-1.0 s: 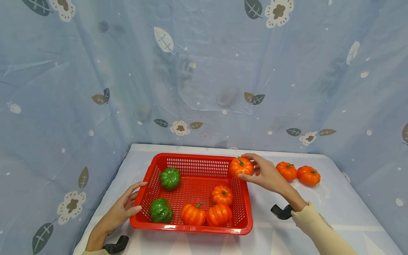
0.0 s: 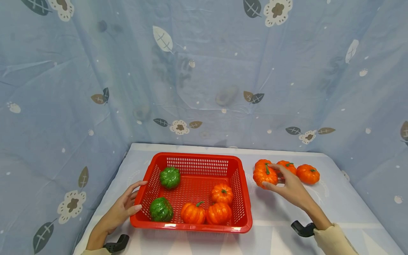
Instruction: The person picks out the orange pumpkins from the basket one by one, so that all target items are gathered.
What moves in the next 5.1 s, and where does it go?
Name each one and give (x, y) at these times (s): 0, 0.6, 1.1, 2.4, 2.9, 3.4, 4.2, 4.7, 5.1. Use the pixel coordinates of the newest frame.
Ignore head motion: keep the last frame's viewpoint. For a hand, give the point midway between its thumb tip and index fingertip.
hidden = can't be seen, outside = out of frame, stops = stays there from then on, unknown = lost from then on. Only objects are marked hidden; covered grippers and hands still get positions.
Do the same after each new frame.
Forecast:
small orange pumpkin: (265, 177) (271, 186) stops
right hand: (265, 175) (271, 185) (270, 187) (255, 168) (224, 171) (198, 183) (188, 211) (183, 212) (182, 212)

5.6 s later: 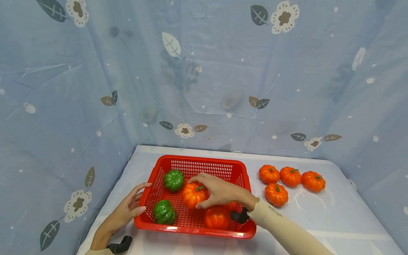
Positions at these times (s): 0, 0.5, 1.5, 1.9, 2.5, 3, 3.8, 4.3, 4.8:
small orange pumpkin: (195, 196) (209, 182) (254, 179) (271, 179) (293, 188) (300, 191) (300, 196) stops
right hand: (190, 196) (205, 182) (251, 177) (269, 179) (292, 186) (299, 190) (299, 195) (301, 189) (286, 178)

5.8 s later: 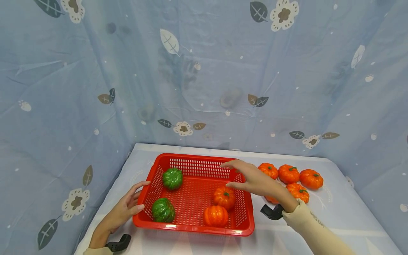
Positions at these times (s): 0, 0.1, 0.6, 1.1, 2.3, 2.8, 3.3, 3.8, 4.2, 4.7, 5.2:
small orange pumpkin: (215, 217) (215, 217) (215, 217) (212, 214) (202, 196) (203, 196) (201, 193) (208, 184) (222, 182) (240, 182) (262, 183)
right hand: (222, 177) (217, 181) (205, 208) (203, 210) (192, 188) (195, 199) (196, 195) (202, 184) (216, 181) (236, 180) (259, 182)

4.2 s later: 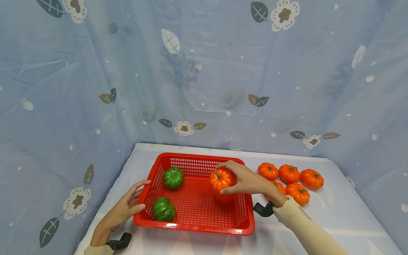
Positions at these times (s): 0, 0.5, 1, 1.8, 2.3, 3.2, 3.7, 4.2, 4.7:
small orange pumpkin: (222, 181) (241, 181) (263, 183) (304, 194) (321, 196) (323, 201) stops
right hand: (216, 181) (236, 180) (259, 181) (303, 189) (321, 192) (325, 196) (324, 195) (326, 186) (296, 174)

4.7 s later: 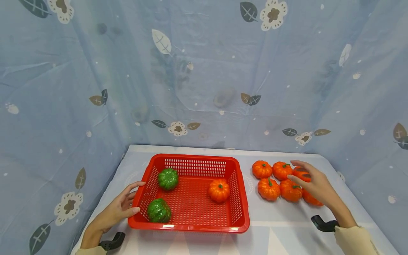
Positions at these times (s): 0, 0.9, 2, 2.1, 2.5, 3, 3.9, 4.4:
small orange pumpkin: (219, 191) (219, 191) (218, 190) (218, 190) (217, 191) (212, 188) (210, 176) (221, 174)
right hand: (289, 170) (237, 166) (211, 189) (212, 191) (212, 194) (207, 190) (204, 176) (215, 175)

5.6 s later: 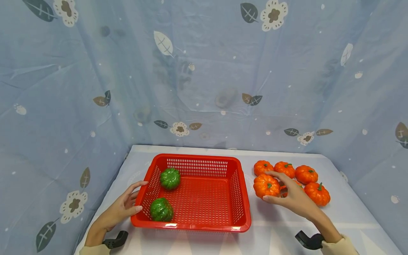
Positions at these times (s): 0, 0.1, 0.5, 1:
small orange pumpkin: (266, 186) (270, 190) (280, 204) (282, 214)
right hand: (264, 185) (267, 189) (277, 201) (280, 211)

